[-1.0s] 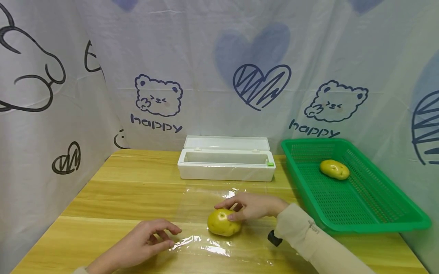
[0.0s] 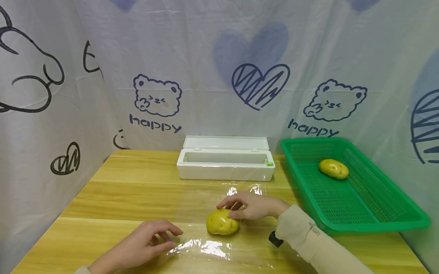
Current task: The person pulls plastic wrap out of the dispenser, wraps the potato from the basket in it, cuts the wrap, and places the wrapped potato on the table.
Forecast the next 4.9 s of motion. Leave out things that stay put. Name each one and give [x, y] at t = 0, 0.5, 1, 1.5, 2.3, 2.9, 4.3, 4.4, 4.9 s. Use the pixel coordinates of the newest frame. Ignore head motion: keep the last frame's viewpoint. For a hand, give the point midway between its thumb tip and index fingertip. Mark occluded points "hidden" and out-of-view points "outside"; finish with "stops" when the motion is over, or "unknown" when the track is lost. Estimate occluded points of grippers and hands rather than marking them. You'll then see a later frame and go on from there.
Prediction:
clear plastic wrap sheet: [222, 223] [222, 223] [222, 223] [223, 223] [223, 223] [223, 222] [225, 209] stops
left hand: [180, 234] [181, 237] [177, 249] [175, 249] [174, 250] [173, 247] [174, 225] [175, 222] [180, 215]
right hand: [221, 208] [225, 205] [251, 240] [268, 264] [269, 260] [271, 259] [273, 228] [272, 226] [269, 220]

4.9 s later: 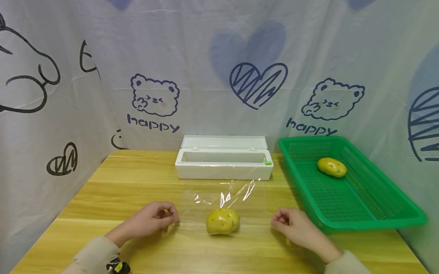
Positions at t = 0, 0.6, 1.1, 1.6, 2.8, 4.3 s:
yellow potato: [223, 221] [223, 221] [223, 221] [224, 221] [225, 221] [224, 207]
clear plastic wrap sheet: [224, 208] [224, 208] [225, 207] [224, 206] [225, 208] [224, 198]
left hand: [178, 215] [210, 208] [219, 213] [218, 213] [217, 206] [219, 202]
right hand: [268, 219] [266, 220] [267, 214] [228, 216] [227, 212] [228, 203]

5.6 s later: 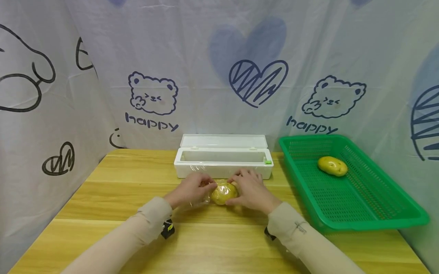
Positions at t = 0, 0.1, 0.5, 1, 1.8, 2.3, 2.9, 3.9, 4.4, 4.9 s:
clear plastic wrap sheet: [224, 190] [224, 189] [224, 189] [223, 189] [224, 192] [225, 193] [243, 194] stops
left hand: [215, 184] [215, 184] [215, 182] [216, 180] [219, 187] [221, 186] [228, 171] [258, 158] [264, 161] [262, 160]
right hand: [225, 190] [225, 190] [225, 187] [224, 186] [238, 174] [261, 158] [262, 163] stops

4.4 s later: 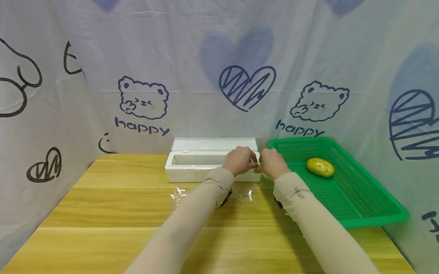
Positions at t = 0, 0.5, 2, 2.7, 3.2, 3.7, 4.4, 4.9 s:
small green slide cutter: [257, 164] [257, 165] [250, 165] [249, 166] [246, 166] [238, 166] [218, 167] [210, 166]
left hand: [254, 163] [253, 163] [244, 164] [245, 163] [243, 165] [234, 165] [215, 165] [208, 166]

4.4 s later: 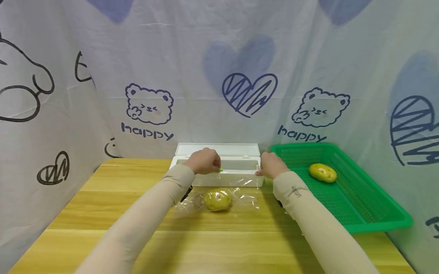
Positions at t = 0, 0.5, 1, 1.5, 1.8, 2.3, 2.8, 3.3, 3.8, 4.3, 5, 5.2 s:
small green slide cutter: [221, 170] [213, 170] [198, 169] [193, 169] [192, 169] [190, 169] [186, 169] [180, 169] [179, 169] [176, 169] stops
left hand: [218, 170] [211, 170] [195, 170] [192, 169] [191, 170] [188, 170] [185, 169] [179, 169] [178, 169] [174, 168] [173, 166] [174, 163]

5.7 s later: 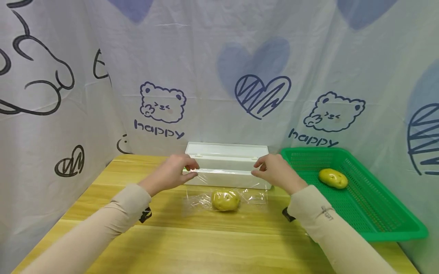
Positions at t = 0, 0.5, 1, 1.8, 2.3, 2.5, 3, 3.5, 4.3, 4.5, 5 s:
yellow potato: [226, 200] [226, 200] [226, 200] [226, 202] [225, 211] [225, 213] [224, 216] [225, 216] [226, 210] [225, 208] [226, 204]
clear plastic wrap sheet: [226, 193] [225, 197] [226, 198] [226, 199] [225, 207] [225, 209] [224, 213] [225, 214] [226, 210] [225, 208] [226, 204]
left hand: [198, 171] [211, 194] [218, 197] [218, 197] [217, 204] [217, 206] [216, 212] [216, 211] [217, 203] [217, 202] [216, 198]
right hand: [250, 170] [232, 195] [231, 199] [231, 199] [230, 207] [230, 208] [230, 208] [230, 208] [231, 196] [228, 195] [228, 199]

